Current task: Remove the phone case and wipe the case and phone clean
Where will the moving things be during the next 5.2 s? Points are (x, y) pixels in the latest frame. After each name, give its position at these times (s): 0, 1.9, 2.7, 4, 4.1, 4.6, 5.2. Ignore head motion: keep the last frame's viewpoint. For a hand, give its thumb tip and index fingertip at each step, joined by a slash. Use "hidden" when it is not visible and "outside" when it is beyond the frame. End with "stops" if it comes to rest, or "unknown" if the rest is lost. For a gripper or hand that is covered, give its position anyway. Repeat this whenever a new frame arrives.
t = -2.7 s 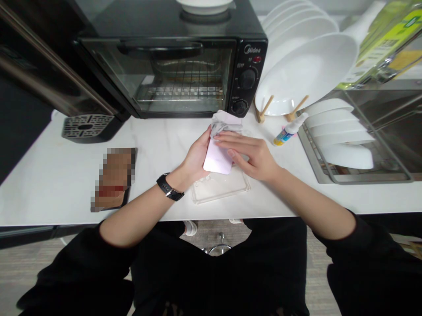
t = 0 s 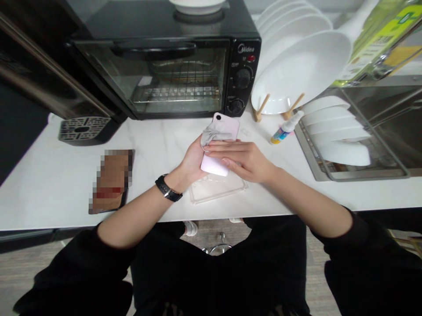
light pink smartphone: (220, 145) (207, 133) (216, 141) (217, 142) (217, 142) (206, 133) (220, 145)
gray cleaning cloth: (215, 137) (225, 124) (212, 142) (222, 121) (214, 127) (213, 137) (230, 114)
left hand: (214, 131)/(234, 126) (194, 120)/(214, 113) (204, 126)/(230, 128) unknown
right hand: (223, 161)/(204, 154) (230, 151)/(216, 126) (221, 169)/(205, 141) (222, 160)/(212, 126) (221, 165)/(208, 133) (223, 166)/(205, 149) (226, 156)/(218, 117)

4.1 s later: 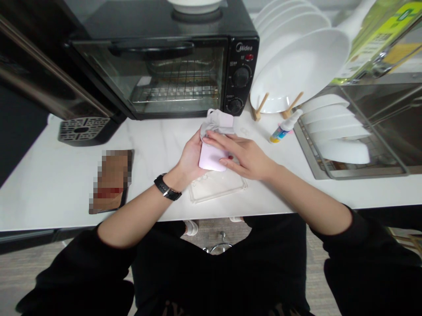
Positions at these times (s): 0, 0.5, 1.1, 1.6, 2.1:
light pink smartphone: (216, 141) (205, 132) (219, 145) (215, 140) (220, 144)
gray cleaning cloth: (213, 126) (212, 137) (229, 114) (211, 134) (213, 140)
left hand: (209, 128)/(226, 126) (191, 118)/(216, 114) (210, 127)/(228, 128) (205, 128)/(223, 129) (214, 130)/(227, 132)
right hand: (220, 164)/(207, 133) (222, 165)/(204, 149) (225, 155)/(217, 116) (218, 171)/(203, 142) (225, 151)/(210, 144)

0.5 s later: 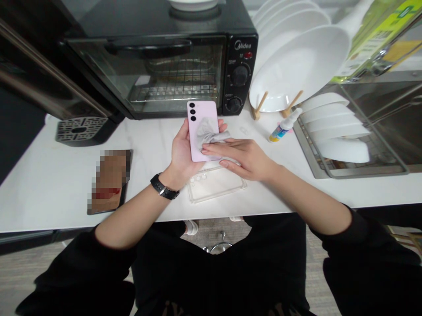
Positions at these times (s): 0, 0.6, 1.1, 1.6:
light pink smartphone: (204, 132) (218, 144) (213, 139) (219, 143)
gray cleaning cloth: (210, 136) (228, 113) (209, 133) (212, 140)
left hand: (189, 117)/(215, 113) (209, 126)/(227, 127) (204, 127)/(222, 128) (213, 129)/(226, 131)
right hand: (221, 165)/(203, 148) (224, 155)/(216, 116) (217, 171)/(201, 142) (224, 151)/(208, 144)

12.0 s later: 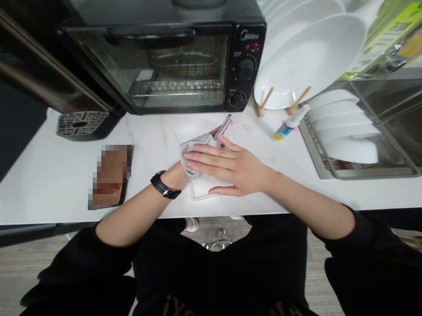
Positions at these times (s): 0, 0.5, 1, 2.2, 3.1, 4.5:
light pink smartphone: hidden (210, 149) (222, 147) (223, 133) (222, 140) (224, 139)
gray cleaning cloth: (196, 153) (211, 134) (203, 157) (242, 122) (222, 142) (230, 129)
right hand: (209, 193)/(187, 164) (216, 162)/(207, 123) (216, 171)/(202, 166) (260, 129)/(240, 119) (237, 162)/(220, 139) (244, 138)/(233, 107)

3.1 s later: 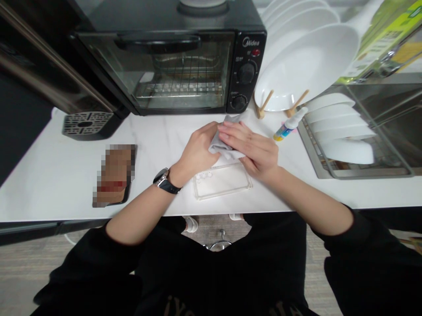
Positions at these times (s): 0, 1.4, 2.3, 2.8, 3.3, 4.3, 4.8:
gray cleaning cloth: (226, 140) (233, 129) (229, 145) (231, 135) (224, 154) (220, 158) (232, 142)
left hand: (225, 146)/(225, 142) (226, 141)/(223, 145) (230, 149)/(230, 143) (227, 145)/(229, 142) (239, 160)/(228, 147) (237, 161)/(225, 151) (228, 148)/(228, 145)
right hand: (239, 160)/(224, 138) (246, 138)/(236, 108) (244, 153)/(227, 125) (246, 148)/(231, 116) (239, 165)/(218, 136) (237, 165)/(219, 134) (248, 146)/(234, 110)

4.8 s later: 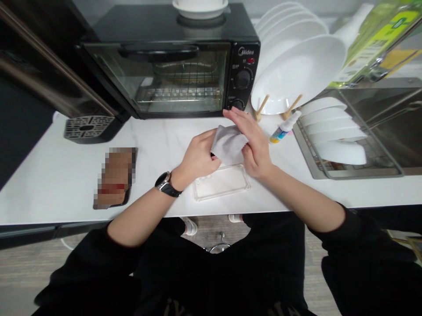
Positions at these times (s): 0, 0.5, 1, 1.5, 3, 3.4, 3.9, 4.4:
light pink smartphone: (223, 147) (220, 150) (222, 147) (219, 150) (223, 152) (218, 151) (221, 154) (218, 155)
gray cleaning cloth: (229, 144) (217, 158) (230, 143) (217, 158) (229, 156) (219, 160) (226, 161) (221, 162)
left hand: (226, 150)/(226, 148) (232, 159)/(219, 153) (223, 149)/(222, 149) (233, 159)/(223, 151) (234, 165)/(231, 148) (229, 153)/(224, 152) (230, 159)/(221, 157) (232, 167)/(231, 150)
right hand: (244, 148)/(231, 115) (235, 167)/(218, 138) (244, 142)/(232, 110) (235, 162)/(216, 140) (247, 157)/(225, 134) (231, 172)/(205, 158) (246, 161)/(229, 139) (230, 165)/(215, 159)

